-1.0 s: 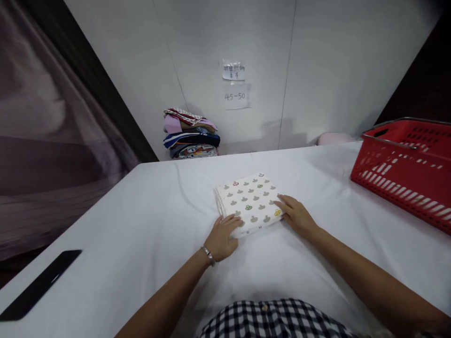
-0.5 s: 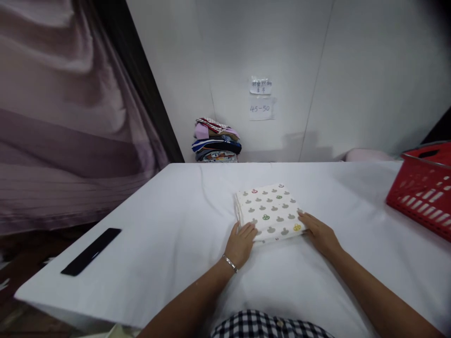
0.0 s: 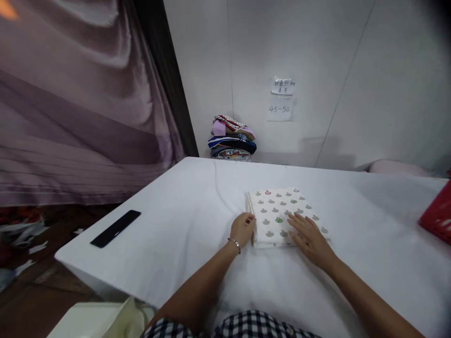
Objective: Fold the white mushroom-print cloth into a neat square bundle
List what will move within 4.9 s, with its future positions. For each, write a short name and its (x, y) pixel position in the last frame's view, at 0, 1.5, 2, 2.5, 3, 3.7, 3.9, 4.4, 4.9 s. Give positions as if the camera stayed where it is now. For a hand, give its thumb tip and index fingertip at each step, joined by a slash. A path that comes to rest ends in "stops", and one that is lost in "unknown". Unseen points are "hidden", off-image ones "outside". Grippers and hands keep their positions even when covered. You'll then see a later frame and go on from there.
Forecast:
left hand: (253, 220)/(255, 219) (258, 211)/(253, 217) (253, 210)/(252, 213) (252, 205)/(250, 208) (250, 200)/(249, 202) (253, 209)/(247, 215) (255, 224)/(250, 230) (261, 240)/(255, 240) (260, 236)/(256, 240)
right hand: (293, 234)/(286, 220) (260, 238)/(254, 229) (271, 227)/(268, 218) (271, 228)/(267, 219) (271, 228)/(267, 219) (271, 228)/(267, 219) (271, 228)/(268, 219) (268, 234)/(260, 228) (268, 240)/(262, 232)

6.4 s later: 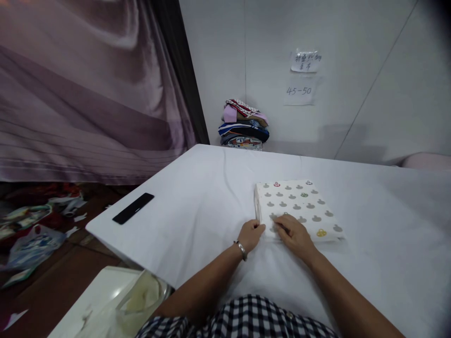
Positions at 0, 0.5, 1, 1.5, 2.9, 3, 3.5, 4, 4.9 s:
left hand: (264, 226)/(260, 233) (262, 223)/(261, 230) (260, 227)/(262, 230) (264, 231)/(262, 232) (261, 190)/(259, 195) (260, 186)/(258, 191) (258, 184)/(254, 183) (255, 198)/(253, 202) (278, 221)/(279, 222)
right hand: (280, 226)/(274, 225) (265, 220)/(267, 227) (267, 222)/(265, 227) (266, 221)/(264, 229) (268, 244)/(258, 225) (267, 245)/(257, 225) (268, 244)/(258, 226) (298, 247)/(287, 245) (338, 245)/(336, 238)

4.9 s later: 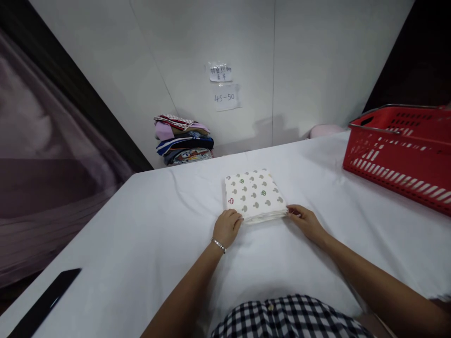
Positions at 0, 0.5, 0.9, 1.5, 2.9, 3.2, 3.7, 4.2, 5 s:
left hand: (241, 219)/(243, 219) (243, 221)/(243, 217) (247, 221)/(245, 217) (284, 213)/(283, 207) (278, 210)/(281, 212) (283, 212)/(283, 212) stops

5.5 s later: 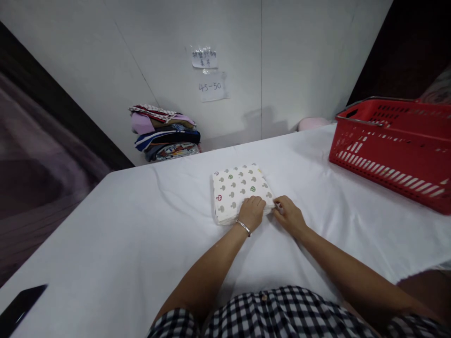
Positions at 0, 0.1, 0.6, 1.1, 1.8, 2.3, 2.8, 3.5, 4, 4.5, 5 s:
white mushroom-print cloth: (242, 192) (241, 192) (241, 191) (241, 193) (241, 195) (241, 195) (242, 195) (244, 195) (249, 195) (253, 191) (253, 191)
left hand: (260, 207)/(263, 208) (261, 207)/(264, 208) (236, 214)/(241, 214) (222, 224)/(230, 219) (241, 210)/(241, 199) (242, 212)/(240, 199) (236, 200)/(230, 189) (220, 199)/(213, 191) unknown
right hand: (276, 210)/(273, 204) (276, 210)/(271, 204) (276, 212)/(270, 208) (276, 213)/(265, 209) (277, 215)/(266, 215) (246, 202)/(244, 189) (242, 190)/(243, 179) (256, 191)/(258, 181) (263, 185)/(260, 180) (241, 227)/(233, 210) (242, 229)/(232, 216)

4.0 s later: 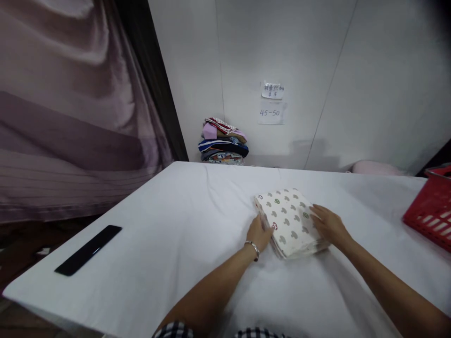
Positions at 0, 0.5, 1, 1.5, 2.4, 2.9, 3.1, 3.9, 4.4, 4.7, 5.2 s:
right hand: (311, 217)/(306, 210) (278, 251)/(273, 230) (279, 253)/(272, 235) (285, 261)/(278, 239) (338, 237)/(329, 229) (340, 238)/(332, 229) (339, 236)/(328, 228) (342, 239)/(331, 234) (340, 239)/(329, 232) (338, 238)/(328, 233) (345, 242)/(334, 237)

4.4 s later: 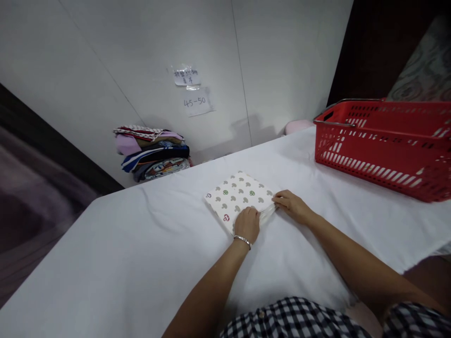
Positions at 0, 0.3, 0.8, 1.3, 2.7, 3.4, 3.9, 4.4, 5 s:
white mushroom-print cloth: (240, 200) (241, 200) (242, 200) (242, 201) (240, 203) (239, 208) (240, 207) (243, 207) (248, 205)
left hand: (257, 213)/(257, 217) (256, 212)/(256, 216) (265, 220)/(260, 219) (261, 217)/(259, 218) (252, 232)/(254, 232) (231, 222)/(233, 218) (233, 212)/(230, 203) (217, 201)/(211, 199) (218, 204)/(213, 199)
right hand: (278, 203)/(270, 202) (276, 204)/(269, 202) (281, 204)/(274, 204) (281, 206)/(273, 203) (274, 211)/(267, 203) (260, 200)/(255, 194) (254, 200)/(252, 190) (253, 198)/(250, 187) (234, 205)/(231, 194)

